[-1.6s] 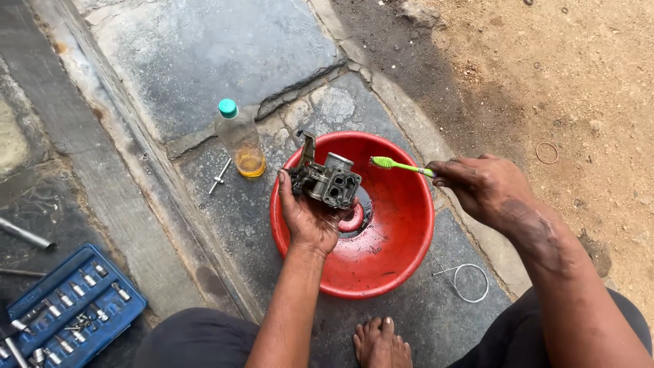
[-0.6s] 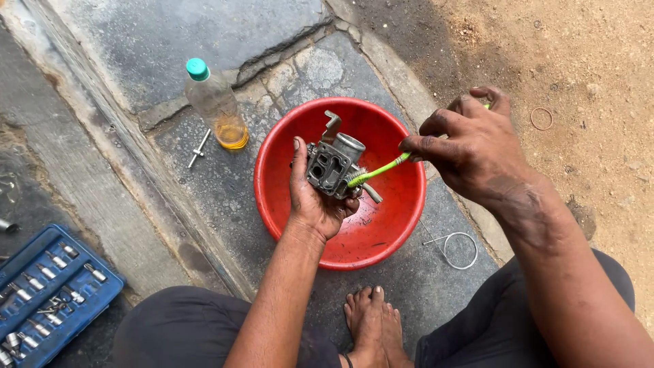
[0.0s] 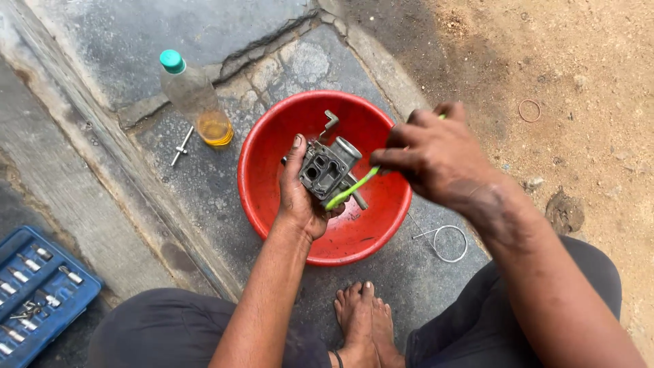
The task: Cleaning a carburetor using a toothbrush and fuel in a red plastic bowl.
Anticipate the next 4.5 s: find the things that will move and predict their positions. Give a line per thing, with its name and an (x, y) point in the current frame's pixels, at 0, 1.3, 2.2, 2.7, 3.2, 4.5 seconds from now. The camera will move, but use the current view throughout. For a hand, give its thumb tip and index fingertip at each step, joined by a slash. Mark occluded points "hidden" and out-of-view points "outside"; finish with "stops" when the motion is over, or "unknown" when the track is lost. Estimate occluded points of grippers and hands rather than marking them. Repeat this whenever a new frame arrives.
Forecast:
metal carburetor: (327, 170) (326, 168) (287, 165) (280, 171) (278, 172) (297, 156)
green toothbrush: (369, 176) (376, 164) (354, 184) (351, 191) (373, 167) (345, 203)
left hand: (295, 131)/(332, 150) (293, 131)/(329, 144) (237, 165)/(273, 131) (229, 169)/(273, 128) (219, 177)/(272, 120) (253, 147)/(293, 113)
right hand: (391, 153)/(379, 152) (399, 154)/(389, 153) (381, 192)/(369, 175) (374, 197)/(364, 182) (392, 177)/(383, 162) (369, 218)/(355, 199)

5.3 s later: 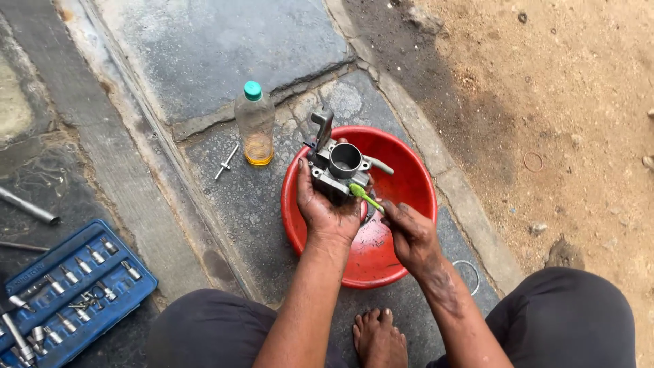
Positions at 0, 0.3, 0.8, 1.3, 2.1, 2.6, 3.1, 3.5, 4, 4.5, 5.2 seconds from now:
metal carburetor: (338, 168) (328, 164) (327, 164) (321, 164) (334, 166) (325, 169) (326, 171) (342, 170) (356, 175) (358, 179) (337, 177)
green toothbrush: (374, 203) (370, 204) (369, 205) (382, 210) (363, 202) (359, 217) (357, 228) (365, 195) (450, 205) (401, 208) (389, 198)
left hand: (297, 159)/(331, 139) (285, 158)/(317, 143) (285, 163)/(319, 143) (284, 159)/(319, 143) (295, 164)/(328, 147) (281, 168)/(313, 147) (285, 170)/(318, 151) (295, 171)/(330, 154) (317, 155)/(346, 151) (326, 158)/(353, 162) (296, 178)/(313, 165)
right hand: (391, 217)/(380, 198) (388, 218)/(379, 199) (383, 213)/(377, 199) (397, 221)/(389, 207) (381, 216)/(373, 201) (376, 223)/(369, 210) (371, 235)/(366, 220) (374, 216)/(368, 202) (468, 214)/(456, 206) (427, 209)/(414, 200) (408, 209)/(398, 198)

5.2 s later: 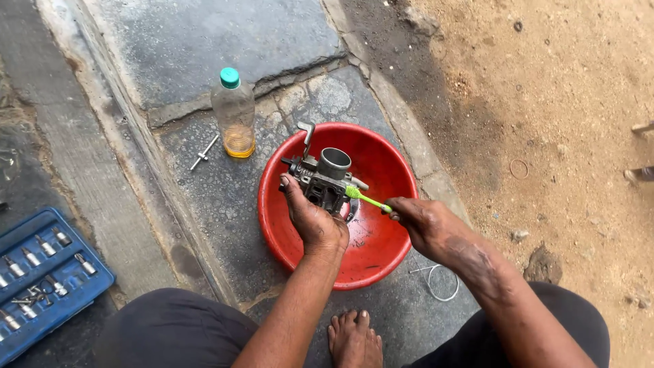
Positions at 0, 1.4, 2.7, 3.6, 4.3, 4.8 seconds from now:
metal carburetor: (324, 180) (311, 171) (336, 188) (334, 189) (341, 192) (339, 181)
green toothbrush: (377, 204) (365, 195) (373, 193) (370, 214) (391, 214) (376, 205)
left hand: (279, 179)/(299, 165) (274, 164)/(298, 146) (303, 178)/(332, 154) (324, 166)/(332, 160) (328, 173)/(331, 167) (315, 168)/(328, 157)
right hand: (397, 218)/(387, 205) (373, 203)/(361, 189) (395, 238)/(382, 205) (421, 234)/(381, 213) (412, 225)/(396, 214) (404, 221)/(388, 203)

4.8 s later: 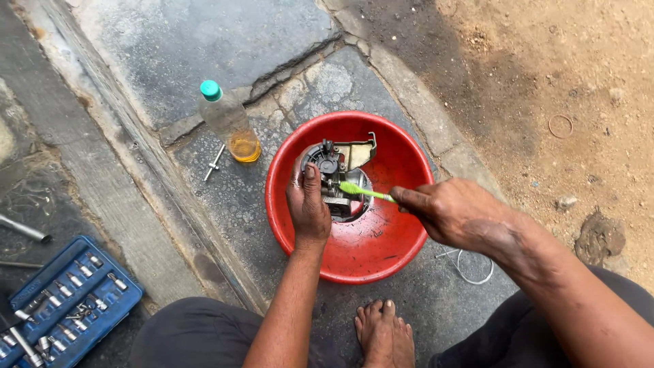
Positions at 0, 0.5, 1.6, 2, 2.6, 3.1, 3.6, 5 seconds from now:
metal carburetor: (335, 176) (332, 172) (376, 185) (343, 179) (354, 187) (360, 186) (359, 190) (347, 176)
green toothbrush: (378, 195) (397, 170) (388, 142) (392, 185) (389, 197) (392, 197) (386, 188) (387, 187)
left hand: (307, 167)/(323, 153) (300, 161)/(321, 156) (357, 181)/(363, 165) (337, 170)/(336, 159) (364, 191)/(350, 165) (370, 192)/(357, 170) (347, 176)/(354, 170) (363, 175)/(354, 163)
right hand: (409, 210)/(392, 192) (410, 193)/(401, 175) (405, 171)/(388, 173) (416, 192)/(399, 173) (417, 207)/(398, 195) (423, 204)/(401, 194) (424, 197)/(400, 183) (419, 193)/(400, 181)

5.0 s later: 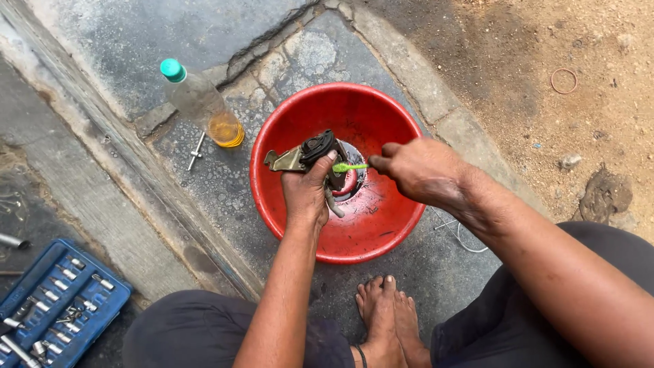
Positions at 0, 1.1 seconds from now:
green toothbrush: (361, 166) (397, 148)
left hand: (332, 156)/(324, 144) (303, 150)/(317, 146)
right hand: (394, 169)/(374, 158) (423, 154)/(406, 145)

